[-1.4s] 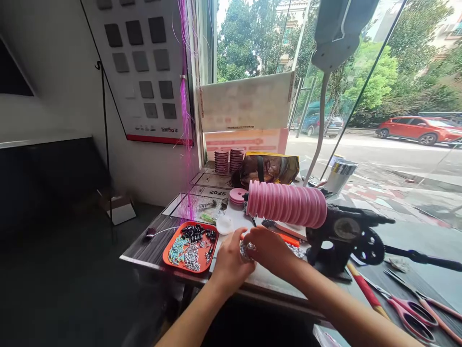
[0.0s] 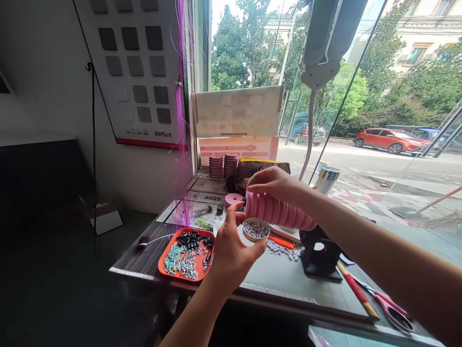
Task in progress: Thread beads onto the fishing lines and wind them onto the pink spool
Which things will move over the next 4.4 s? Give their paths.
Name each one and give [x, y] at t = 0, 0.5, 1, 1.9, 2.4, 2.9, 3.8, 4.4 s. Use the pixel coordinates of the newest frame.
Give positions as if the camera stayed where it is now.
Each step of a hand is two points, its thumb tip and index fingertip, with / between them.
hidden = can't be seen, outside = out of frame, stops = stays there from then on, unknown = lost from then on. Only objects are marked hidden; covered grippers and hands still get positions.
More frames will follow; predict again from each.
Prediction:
right hand: [247, 190]/[250, 192] [250, 200]/[250, 201] [261, 227]/[261, 233] [260, 189]/[270, 196] unknown

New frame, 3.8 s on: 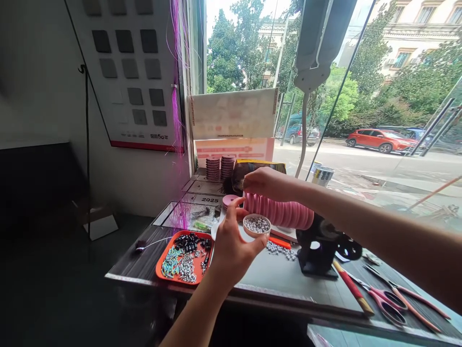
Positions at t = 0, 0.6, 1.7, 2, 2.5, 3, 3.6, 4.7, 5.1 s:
small white cup of silver beads: [256, 226] [257, 226] [257, 226] [259, 228] [264, 225] stops
left hand: [265, 235]/[247, 200] [265, 234]/[248, 201] [266, 235]/[249, 201] [270, 238]/[254, 203] [274, 233]/[258, 200] stops
right hand: [249, 190]/[249, 196] [248, 188]/[250, 194] [253, 191]/[255, 195] [270, 223]/[271, 229] [269, 218]/[274, 224] [263, 193]/[269, 198] [262, 191]/[268, 197] [268, 216]/[269, 223] [271, 195]/[270, 197]

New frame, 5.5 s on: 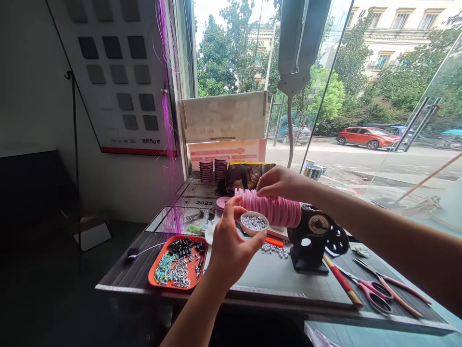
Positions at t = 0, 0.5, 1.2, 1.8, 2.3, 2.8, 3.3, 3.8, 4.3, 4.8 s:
small white cup of silver beads: [253, 224] [254, 224] [250, 224] [257, 225] [260, 222] [261, 222] [263, 223] stops
left hand: [264, 231]/[245, 199] [263, 230]/[244, 198] [260, 232]/[240, 201] [270, 233]/[254, 201] [268, 229]/[251, 197] [270, 228]/[251, 196] [271, 230]/[253, 198] [272, 231]/[255, 201] [273, 228]/[255, 197] [275, 228]/[255, 197]
right hand: [258, 195]/[259, 198] [258, 195]/[260, 197] [264, 211]/[265, 215] [265, 222]/[268, 230] [267, 194]/[267, 195] [266, 196]/[266, 198] [268, 211]/[265, 213] [270, 210]/[271, 216] [274, 194]/[274, 196] [274, 194]/[273, 196]

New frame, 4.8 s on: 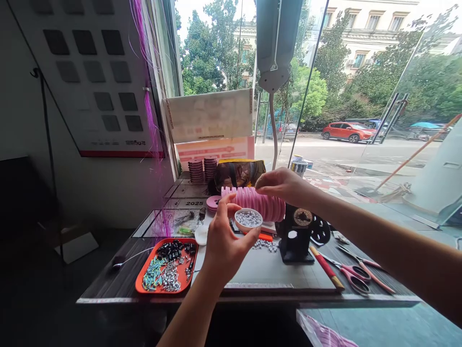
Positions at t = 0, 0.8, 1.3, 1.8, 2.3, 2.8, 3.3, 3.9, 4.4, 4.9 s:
small white cup of silver beads: [248, 220] [249, 222] [251, 220] [251, 220] [251, 220] [253, 220] [256, 221] [255, 220] [258, 219] [259, 218]
left hand: [258, 226]/[238, 196] [259, 229]/[242, 198] [259, 227]/[241, 196] [258, 225]/[240, 197] [259, 225]/[240, 196] [262, 227]/[244, 198] [265, 227]/[249, 200] [266, 227]/[248, 195] stops
right hand: [257, 192]/[256, 194] [259, 218]/[258, 224] [264, 190]/[264, 193] [265, 192]/[263, 193] [265, 192]/[263, 193] [260, 210]/[259, 214] [261, 214]/[260, 219] [260, 219]/[257, 222] [258, 215]/[261, 218] [267, 189]/[275, 193]

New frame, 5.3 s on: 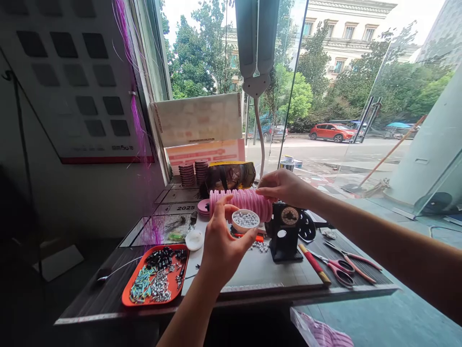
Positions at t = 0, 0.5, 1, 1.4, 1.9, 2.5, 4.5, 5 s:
small white cup of silver beads: [245, 221] [245, 220] [243, 224] [247, 222] [247, 221] [273, 227] hidden [296, 332]
left hand: [254, 228]/[235, 198] [254, 228]/[235, 197] [254, 230]/[241, 201] [255, 230]/[238, 200] [255, 228]/[236, 199] [282, 236]/[262, 203] unknown
right hand: [255, 193]/[263, 197] [255, 194]/[261, 198] [248, 223]/[250, 228] [256, 201]/[262, 207] [264, 191]/[272, 196] [267, 192]/[272, 197] [320, 325]/[306, 330] [348, 324]/[326, 307]

